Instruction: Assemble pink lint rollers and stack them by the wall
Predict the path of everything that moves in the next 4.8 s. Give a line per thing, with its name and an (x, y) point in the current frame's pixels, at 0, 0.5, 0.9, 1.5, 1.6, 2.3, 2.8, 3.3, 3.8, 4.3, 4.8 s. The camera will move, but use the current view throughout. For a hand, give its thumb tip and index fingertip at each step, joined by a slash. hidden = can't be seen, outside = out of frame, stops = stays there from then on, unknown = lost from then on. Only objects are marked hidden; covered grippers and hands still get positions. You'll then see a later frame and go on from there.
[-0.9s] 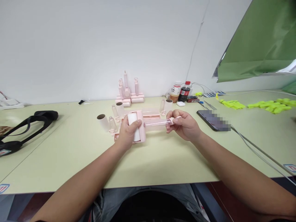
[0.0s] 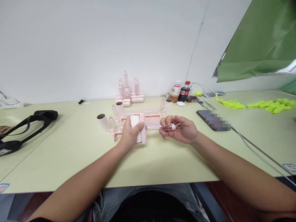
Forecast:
pink lint roller: (142, 128) (143, 128) (166, 100) (164, 106) (164, 106) (156, 114) (153, 118) (149, 114) stops
pink hanging loop cap: (174, 126) (174, 126) (197, 109) (198, 110) (198, 110) (189, 115) (184, 118) (179, 109) (178, 111) (178, 111) (181, 109)
translucent roller cover: (155, 128) (155, 127) (156, 126) (147, 124) (144, 114) (141, 113) (145, 118) (142, 115) stops
left hand: (151, 121)/(147, 119) (152, 120)/(148, 119) (157, 128)/(159, 118) (159, 128)/(155, 121) (152, 120)/(147, 115) (153, 121)/(146, 112) (158, 126)/(153, 116) (155, 120)/(151, 113) (155, 124)/(150, 111) (155, 125)/(149, 111) (153, 120)/(153, 116)
right hand: (183, 116)/(179, 126) (182, 114)/(182, 125) (212, 93)/(206, 108) (212, 97)/(207, 110) (212, 97)/(207, 110) (201, 104)/(198, 115) (194, 107)/(193, 118) (194, 105)/(182, 105) (189, 105)/(176, 107) (189, 104)/(176, 108) (182, 113)/(178, 106)

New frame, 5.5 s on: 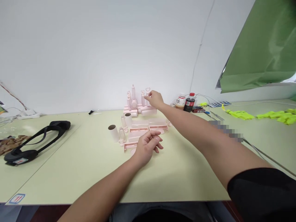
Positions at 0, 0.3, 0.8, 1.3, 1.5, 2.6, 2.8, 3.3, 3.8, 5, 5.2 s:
white adhesive paper roll: (175, 116) (175, 116) (175, 116) (175, 116) (173, 118) (150, 128) (146, 127) (155, 132) (159, 137) (163, 142) (161, 137)
pink round end cap: hidden (155, 131) (155, 131) (155, 131) (155, 131) (155, 131) (155, 131) (159, 133) (164, 134) (165, 136) (162, 130)
left hand: (169, 137)/(169, 134) (173, 142)/(173, 140) (179, 149)/(179, 148) (179, 152)/(180, 150) (179, 152)/(179, 150) (156, 125)/(156, 126) (153, 123)/(152, 124) (168, 136)/(162, 133) (172, 142)/(168, 136) (176, 146)/(171, 142) (173, 143)/(169, 136)
right hand: (154, 97)/(158, 97) (153, 100)/(156, 101) (151, 101)/(154, 102) (167, 105)/(171, 103) (178, 113)/(180, 109) (168, 138)/(166, 126) (170, 136)/(167, 127) (170, 139)/(167, 133) (172, 137)/(174, 137) (175, 142)/(173, 136) (178, 140)/(176, 129)

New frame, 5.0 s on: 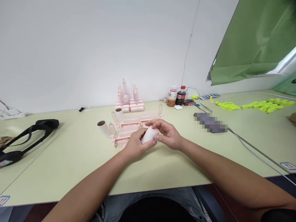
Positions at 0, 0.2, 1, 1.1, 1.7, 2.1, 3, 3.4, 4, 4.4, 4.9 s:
white adhesive paper roll: (149, 136) (147, 132) (138, 134) (138, 134) (138, 125) (136, 123) (143, 127) (144, 127) (138, 124) (137, 121) (142, 124)
pink round end cap: (153, 130) (151, 125) (132, 123) (131, 124) hidden hidden hidden hidden hidden hidden hidden
pink round end cap: hidden hidden hidden hidden (152, 133) (154, 133) (154, 125) (154, 125) (147, 119) (145, 117) (151, 123)
pink roller frame: (146, 121) (146, 121) (146, 121) (146, 121) (146, 121) (146, 121) (146, 121) (146, 121) (146, 121) (146, 121) (157, 122)
left hand: (165, 139)/(161, 136) (162, 136)/(159, 130) (145, 121)/(141, 123) (144, 121)/(139, 124) (138, 119)/(139, 123) (138, 120)/(140, 120) (141, 120)/(144, 123) (143, 121)/(147, 124) (138, 120)/(144, 120) (139, 118)/(140, 120) (143, 118)/(142, 122)
right hand: (163, 135)/(162, 129) (166, 133)/(164, 122) (157, 135)/(155, 129) (159, 134)/(156, 130) (162, 136)/(159, 135) (163, 135)/(163, 135) (163, 127)/(167, 129) (162, 128)/(167, 129) (155, 142)/(156, 116) (163, 122)/(161, 114) (171, 127)/(169, 127)

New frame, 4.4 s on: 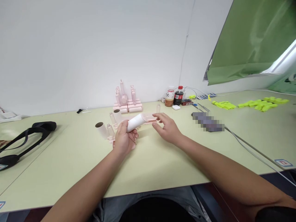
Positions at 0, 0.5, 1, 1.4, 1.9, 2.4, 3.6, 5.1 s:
white adhesive paper roll: (136, 122) (141, 125) (141, 132) (142, 136) (145, 139) (146, 141) (144, 132) (148, 136)
pink round end cap: (143, 118) (150, 124) (151, 135) (147, 145) (151, 148) (152, 150) hidden (153, 136)
pink roller frame: (151, 121) (155, 123) (157, 125) (162, 139) (159, 141) (156, 141) (150, 143) (158, 132)
left hand: (137, 119)/(138, 121) (141, 119)/(140, 123) (142, 119)/(143, 125) (145, 121)/(145, 125) (151, 124)/(148, 129) (150, 124)/(149, 129) (158, 134)/(153, 121) (164, 144)/(161, 129)
right hand: (162, 123)/(159, 114) (169, 127)/(168, 127) (170, 119)/(166, 119) (162, 127)/(161, 125) (163, 133)/(157, 127) (159, 125)/(156, 127) (160, 129)/(159, 130) (160, 138)/(168, 134)

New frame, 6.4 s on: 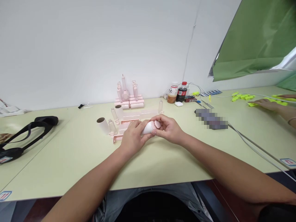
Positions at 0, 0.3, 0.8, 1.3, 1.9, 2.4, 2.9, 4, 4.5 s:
white adhesive paper roll: (149, 128) (149, 128) (149, 127) (139, 123) (138, 124) (135, 123) (135, 123) (140, 125) (141, 126)
pink roller frame: (157, 125) (157, 124) (157, 124) (146, 126) (145, 126) (142, 123) (142, 124) (146, 126) (147, 127)
clear plastic handle: (160, 107) (160, 107) (160, 107) (160, 107) (160, 107) (157, 111) (155, 129) (158, 129) (158, 129)
left hand: (162, 133)/(159, 122) (161, 133)/(158, 121) (160, 132)/(158, 120) (153, 120)/(153, 121) (149, 117)/(150, 124) (146, 115)/(147, 121) (149, 119)/(150, 121) (155, 126)/(150, 122) (155, 126)/(151, 122)
right hand: (161, 132)/(160, 122) (160, 131)/(160, 122) (161, 130)/(158, 121) (171, 115)/(168, 108) (163, 112)/(165, 105) (168, 120)/(166, 121) (168, 134)/(161, 126) (166, 131)/(159, 128) (165, 131)/(159, 128)

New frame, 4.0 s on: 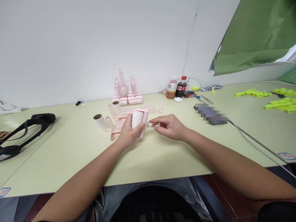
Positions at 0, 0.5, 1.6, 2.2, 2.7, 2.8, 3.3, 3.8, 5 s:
white adhesive paper roll: (137, 121) (138, 122) (133, 118) (129, 117) (131, 118) (131, 118) (133, 120) (133, 121) (153, 99)
pink roller frame: (144, 123) (145, 123) (140, 119) (137, 118) (138, 119) (139, 119) (141, 121) (141, 122) (160, 100)
clear plastic handle: (154, 125) (154, 125) (154, 119) (150, 115) (153, 118) (153, 118) (154, 118) (155, 120) (174, 99)
pink hanging loop cap: (160, 110) (160, 110) (161, 112) (166, 111) (167, 116) (168, 116) (169, 117) (170, 116) (184, 101)
left hand: (152, 122)/(148, 118) (153, 122)/(149, 118) (148, 116)/(143, 117) (145, 113)/(141, 116) (147, 115)/(143, 116) (147, 116)/(143, 116) (148, 118)/(143, 118) (149, 120)/(144, 121) (154, 110)/(154, 111)
right hand: (164, 128)/(157, 124) (163, 127)/(157, 125) (170, 116)/(167, 113) (174, 109)/(178, 110) (174, 110)/(167, 111) (176, 106)/(166, 112) (176, 108)/(175, 116) (177, 109)/(180, 116) (191, 94)/(185, 99)

